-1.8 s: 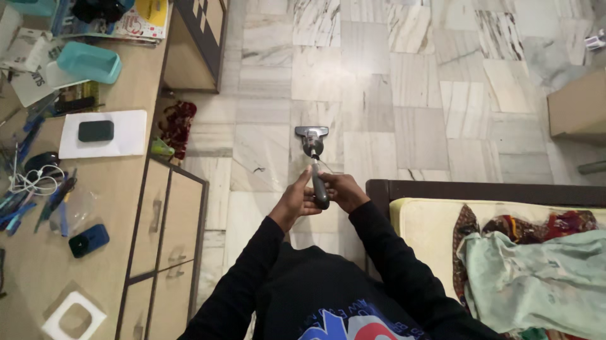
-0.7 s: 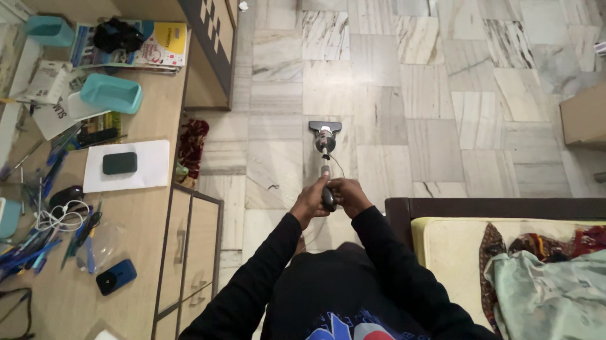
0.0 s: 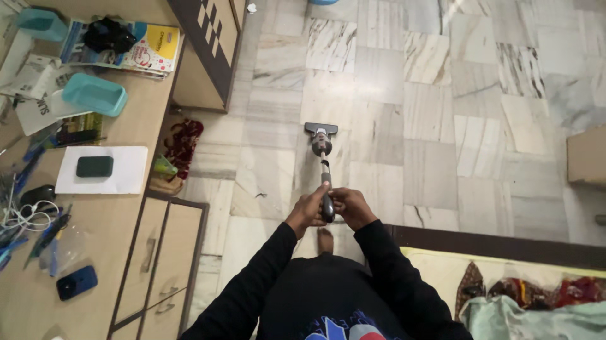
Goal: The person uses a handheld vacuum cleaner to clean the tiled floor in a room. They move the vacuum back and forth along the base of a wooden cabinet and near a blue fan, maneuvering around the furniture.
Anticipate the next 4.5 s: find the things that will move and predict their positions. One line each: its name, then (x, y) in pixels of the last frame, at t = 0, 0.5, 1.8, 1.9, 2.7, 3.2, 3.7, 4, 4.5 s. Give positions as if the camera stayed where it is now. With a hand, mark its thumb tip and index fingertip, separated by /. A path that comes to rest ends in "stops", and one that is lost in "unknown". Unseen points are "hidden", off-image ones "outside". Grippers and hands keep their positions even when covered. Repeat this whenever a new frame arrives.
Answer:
grey corded stick vacuum cleaner: (323, 158) (340, 145) (336, 120) (336, 117) (330, 115) (329, 105) (334, 98) (344, 93) (367, 99)
left hand: (325, 183)/(328, 204) (356, 171)/(352, 193) (345, 141)/(343, 163) (344, 138)/(342, 160) (340, 113)/(347, 142) (337, 102)/(344, 130) (338, 98)/(347, 118) (355, 100)/(358, 114) (385, 101)/(388, 115)
right hand: (335, 192)/(331, 194) (356, 177)/(349, 180) (351, 150)/(347, 155) (351, 148)/(346, 153) (355, 130)/(348, 135) (356, 118)/(348, 123) (355, 110)/(348, 115) (358, 99)/(352, 107) (385, 101)/(379, 108)

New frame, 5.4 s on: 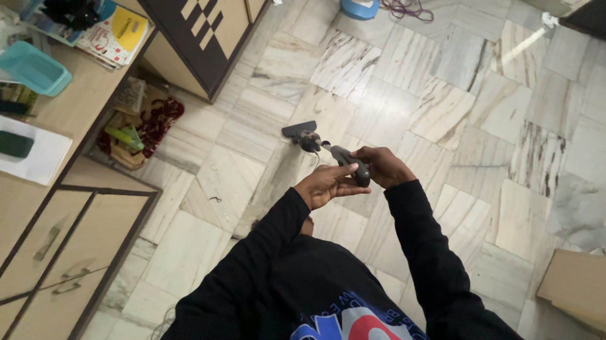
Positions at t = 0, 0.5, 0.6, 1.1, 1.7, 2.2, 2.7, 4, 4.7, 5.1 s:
grey corded stick vacuum cleaner: (321, 146) (323, 133) (321, 129) (305, 115) (292, 98) (290, 96) (290, 101) (291, 44) (284, 14) (286, 12)
left hand: (354, 164)/(362, 171) (351, 155)/(359, 161) (351, 148)/(361, 155) (338, 129)/(347, 139) (322, 112)/(333, 120) (320, 109)/(328, 115) (326, 140)/(331, 139) (315, 85)/(318, 89) (297, 47)/(297, 55) (291, 37)/(293, 51)
right hand: (357, 152)/(352, 157) (354, 140)/(349, 146) (354, 137)/(349, 142) (345, 120)/(339, 126) (333, 104)/(329, 111) (327, 100)/(325, 106) (330, 125)/(324, 129) (316, 67)/(312, 75) (301, 38)/(296, 41) (306, 33)/(300, 40)

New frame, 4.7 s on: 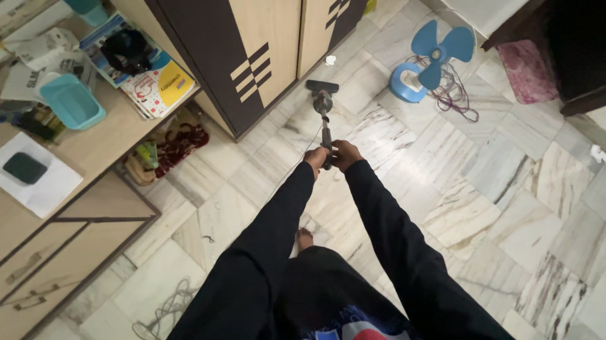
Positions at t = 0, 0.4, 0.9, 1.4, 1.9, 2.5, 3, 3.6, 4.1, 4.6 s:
grey corded stick vacuum cleaner: (325, 116) (327, 118) (324, 136) (316, 160) (312, 180) (316, 197) (315, 177) (316, 156) (317, 140) (315, 129)
left hand: (328, 149)/(327, 153) (324, 143)/(323, 152) (322, 161)/(320, 169) (315, 190)/(315, 197) (317, 216)/(318, 226) (333, 217)/(341, 228) (334, 203)/(341, 208) (333, 187)/(338, 192) (336, 172)/(339, 178) (333, 162)/(336, 168)
right hand: (335, 142)/(329, 141) (340, 140)/(333, 142) (336, 158)/(329, 159) (327, 188)/(320, 189) (325, 215)/(318, 216) (346, 208)/(344, 211) (343, 193)/(341, 198) (339, 179)/(337, 183) (340, 165)/(340, 169) (335, 156)/(335, 160)

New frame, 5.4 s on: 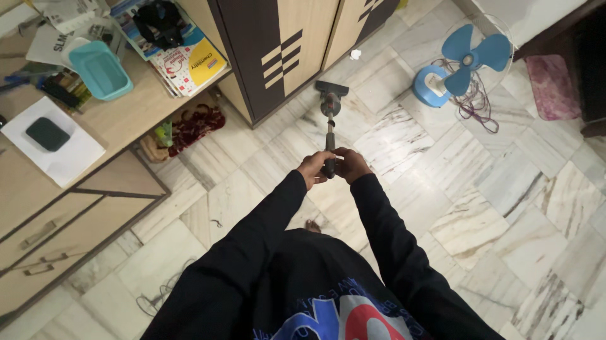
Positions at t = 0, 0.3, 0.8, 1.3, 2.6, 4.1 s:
grey corded stick vacuum cleaner: (330, 120) (323, 125) (307, 131) (290, 141) (301, 140) (295, 137)
left hand: (332, 154)/(333, 160) (319, 154)/(321, 163) (301, 161)/(300, 171) (272, 166)/(269, 179) (271, 178)/(274, 186) (270, 179)/(274, 187)
right hand: (338, 150)/(332, 152) (328, 152)/(320, 156) (311, 159)/(304, 161) (288, 167)/(280, 168) (290, 180)/(285, 179) (286, 170)/(277, 171)

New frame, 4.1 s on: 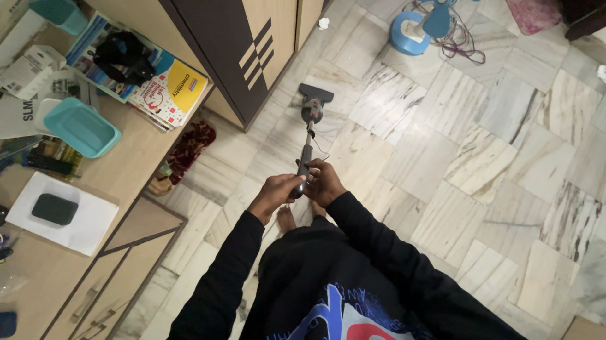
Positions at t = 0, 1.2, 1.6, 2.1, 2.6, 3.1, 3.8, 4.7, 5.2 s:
grey corded stick vacuum cleaner: (310, 128) (317, 95) (323, 83) (328, 69) (327, 63) (328, 54) (329, 44) (328, 34) (317, 43)
left hand: (301, 178)/(305, 184) (301, 138)/(303, 146) (307, 121)/(308, 131) (314, 104)/(313, 117) (315, 96)/(313, 111) (317, 92)/(313, 102) (316, 85)/(313, 95) (319, 75)/(312, 83) (301, 91)/(295, 98)
right hand: (309, 163)/(300, 166) (313, 136)/(308, 137) (316, 120)/(310, 121) (323, 109)/(314, 110) (325, 107)/(316, 108) (322, 94)/(316, 96) (322, 79)/(318, 85) (320, 67)/(313, 69) (313, 90)/(306, 92)

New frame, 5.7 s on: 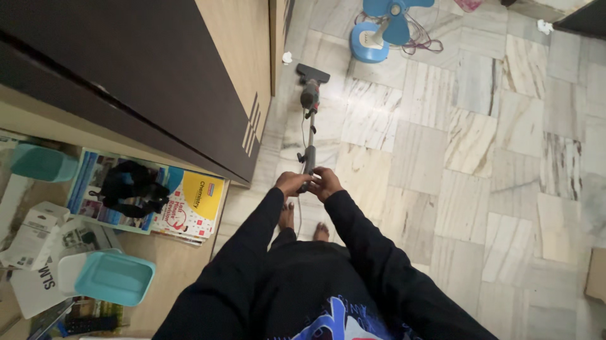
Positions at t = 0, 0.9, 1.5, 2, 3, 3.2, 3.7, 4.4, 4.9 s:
grey corded stick vacuum cleaner: (312, 117) (319, 147) (322, 168) (305, 183) (264, 228) (260, 240) (263, 253) (273, 302) (278, 339)
left hand: (312, 177)/(307, 184) (320, 193)/(317, 198) (320, 221)/(317, 226) (301, 229)/(297, 236) (249, 284)/(241, 287) (241, 298)/(235, 300) (237, 319)/(238, 320) outside outside
right hand: (318, 169)/(312, 169) (320, 185)/(315, 184) (321, 210)/(316, 211) (303, 215)/(298, 219) (255, 268)/(248, 269) (249, 278)/(243, 281) (251, 296)/(243, 299) (267, 324)/(261, 330) outside

